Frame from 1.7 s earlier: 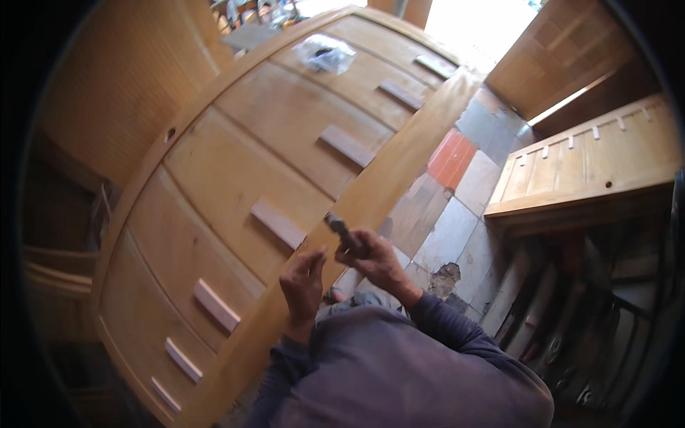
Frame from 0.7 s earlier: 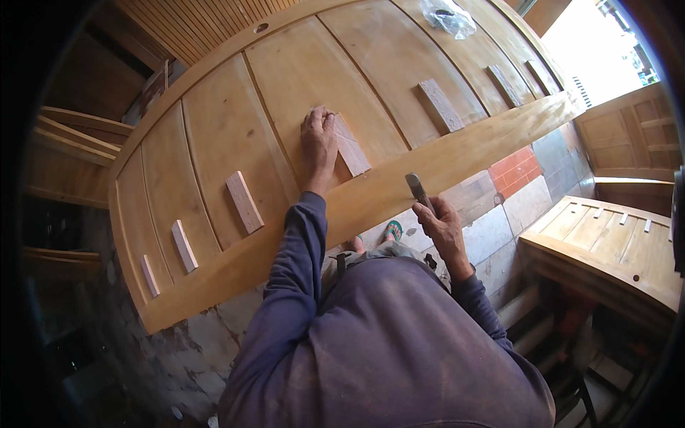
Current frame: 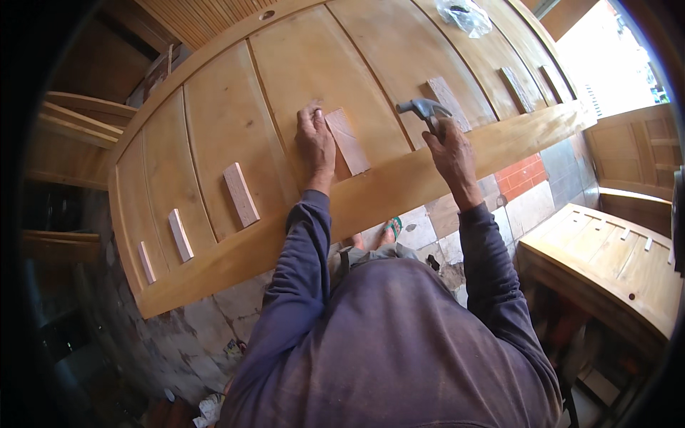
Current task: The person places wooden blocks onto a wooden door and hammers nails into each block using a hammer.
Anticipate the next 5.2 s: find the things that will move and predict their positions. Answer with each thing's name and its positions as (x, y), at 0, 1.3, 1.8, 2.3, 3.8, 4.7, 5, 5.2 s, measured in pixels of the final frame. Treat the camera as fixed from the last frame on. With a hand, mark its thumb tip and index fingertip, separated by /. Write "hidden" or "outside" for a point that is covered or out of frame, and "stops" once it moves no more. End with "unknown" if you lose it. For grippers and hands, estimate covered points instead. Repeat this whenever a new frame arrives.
claw hammer with wooden handle: (429, 116) (431, 135) (431, 135) (431, 135) (431, 135) (431, 135) (429, 130) (435, 132)
pale wooden block: (348, 142) (340, 133) (332, 133) (347, 142) stops
left hand: (318, 112)/(317, 109) (338, 146)/(332, 126) (323, 120)/(309, 107) (340, 128)/(324, 112) (330, 127)/(320, 117) (306, 214)/(302, 210) (328, 182)/(323, 183) (338, 177)/(331, 177)
right hand: (426, 135)/(438, 128) (364, 164)/(365, 153) (362, 154)/(365, 151) (367, 162)/(373, 158) (342, 116)/(341, 110) (451, 121)/(453, 114) (440, 151)/(443, 132) (447, 149)/(447, 129)

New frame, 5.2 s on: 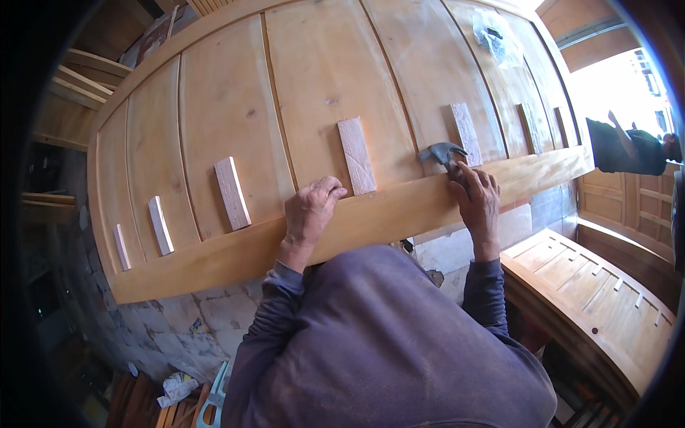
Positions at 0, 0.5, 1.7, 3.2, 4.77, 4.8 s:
left hand: (342, 190)/(334, 188) (346, 185)/(337, 183) (346, 146)/(334, 122) (342, 145)/(326, 124) (349, 172)/(349, 168) (349, 172)/(349, 168)
right hand: (456, 181)/(462, 161) (357, 128)/(358, 111) (354, 134)/(354, 119) (366, 170)/(364, 155) (363, 169)/(367, 146) (363, 169)/(367, 146)

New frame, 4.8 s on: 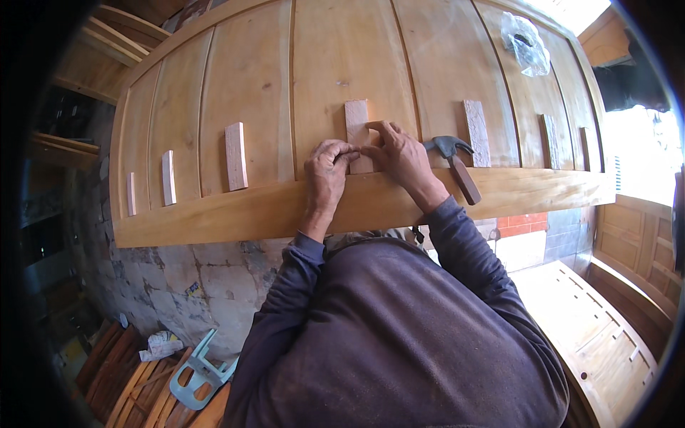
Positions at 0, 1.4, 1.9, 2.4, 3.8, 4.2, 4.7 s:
claw hammer with wooden handle: (455, 160) (444, 154) (398, 160) (396, 164) (414, 166) (415, 164) (393, 171)
left hand: (351, 153)/(352, 149) (363, 161)/(355, 157) (362, 161)/(356, 156) (360, 161)/(356, 156) (359, 109)/(358, 99) stops
right hand: (365, 152)/(374, 130) (442, 177)/(453, 166) (394, 186)/(397, 166) (394, 189)/(398, 168) (394, 192)/(409, 170) (395, 190)/(409, 165) (391, 190)/(397, 170)

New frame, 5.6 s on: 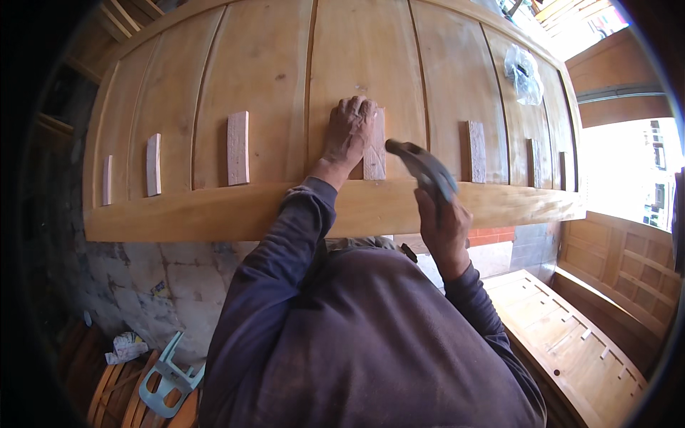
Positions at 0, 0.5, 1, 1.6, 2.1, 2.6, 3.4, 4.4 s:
claw hammer with wooden handle: (426, 171) (401, 175) (396, 178) (499, 214) (514, 188) (545, 182) (537, 177) (529, 173)
left hand: (375, 117)/(373, 108) (374, 118)/(374, 108) (378, 119)/(379, 108) (365, 109)/(363, 100) (350, 99)/(342, 100) (519, 85)/(517, 82) (514, 59)/(510, 56) (322, 178)/(317, 178)
right hand: (411, 195)/(421, 180) (402, 196)/(410, 183) (399, 198)/(410, 186) (486, 221)/(482, 223) (501, 192)/(504, 191) (519, 185)/(521, 187) (512, 183)/(515, 184) (505, 175)/(508, 181)

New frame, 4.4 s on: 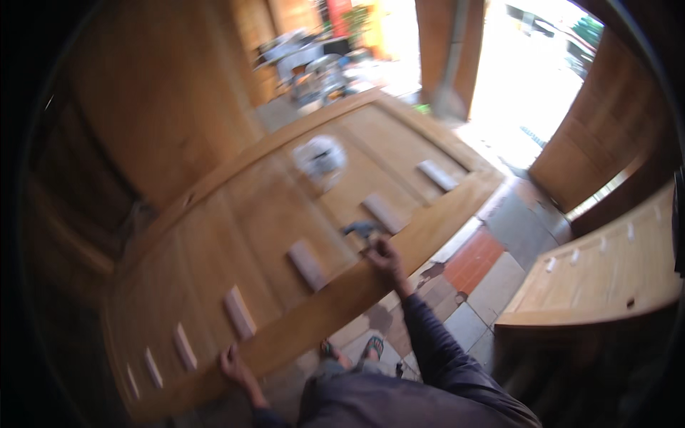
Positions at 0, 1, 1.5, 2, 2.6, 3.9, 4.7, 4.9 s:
claw hammer with wooden handle: (365, 234) (304, 300) (307, 302) (288, 312) stops
left hand: (233, 347)/(233, 348) (169, 358)/(172, 359) (171, 356)/(172, 357) (174, 343)/(177, 343) (181, 328)/(182, 325) (174, 325)/(174, 318) (189, 363)/(191, 352) (191, 364)/(193, 353)
right hand: (363, 250)/(371, 251) (306, 312)/(315, 310) (309, 312)/(318, 301) (219, 354)/(215, 348) (202, 363)/(204, 359) (186, 328)/(188, 324) (190, 321)/(189, 317) (192, 303)/(194, 297)

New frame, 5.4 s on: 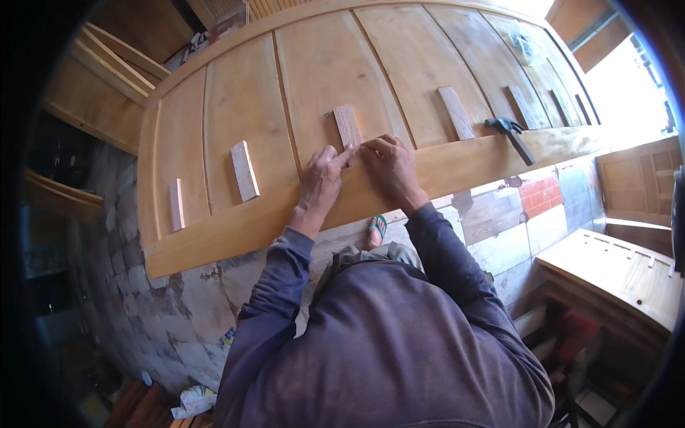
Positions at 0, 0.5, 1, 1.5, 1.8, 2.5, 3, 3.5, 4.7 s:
claw hammer with wooden handle: (513, 136) (513, 136) (513, 136) (513, 136) (513, 136) (513, 136) (513, 136) (509, 133) (376, 145)
small metal nail: hidden hidden (344, 148) (351, 147) (352, 147) stops
left hand: (335, 165)/(351, 149) (311, 155)/(312, 151) (342, 148)/(341, 147) (348, 146)/(345, 145) (349, 147)/(346, 144) (348, 147)/(344, 144) (352, 147)/(347, 145) (353, 151)/(348, 149) (354, 153)/(349, 150)
right hand: (367, 151)/(367, 149) (365, 145)/(370, 144) (364, 150)/(367, 148) (361, 152)/(364, 148) (362, 154)/(363, 149) (364, 155)/(364, 151) (370, 152)/(369, 145) (509, 142)/(522, 139) (383, 164)/(390, 154)

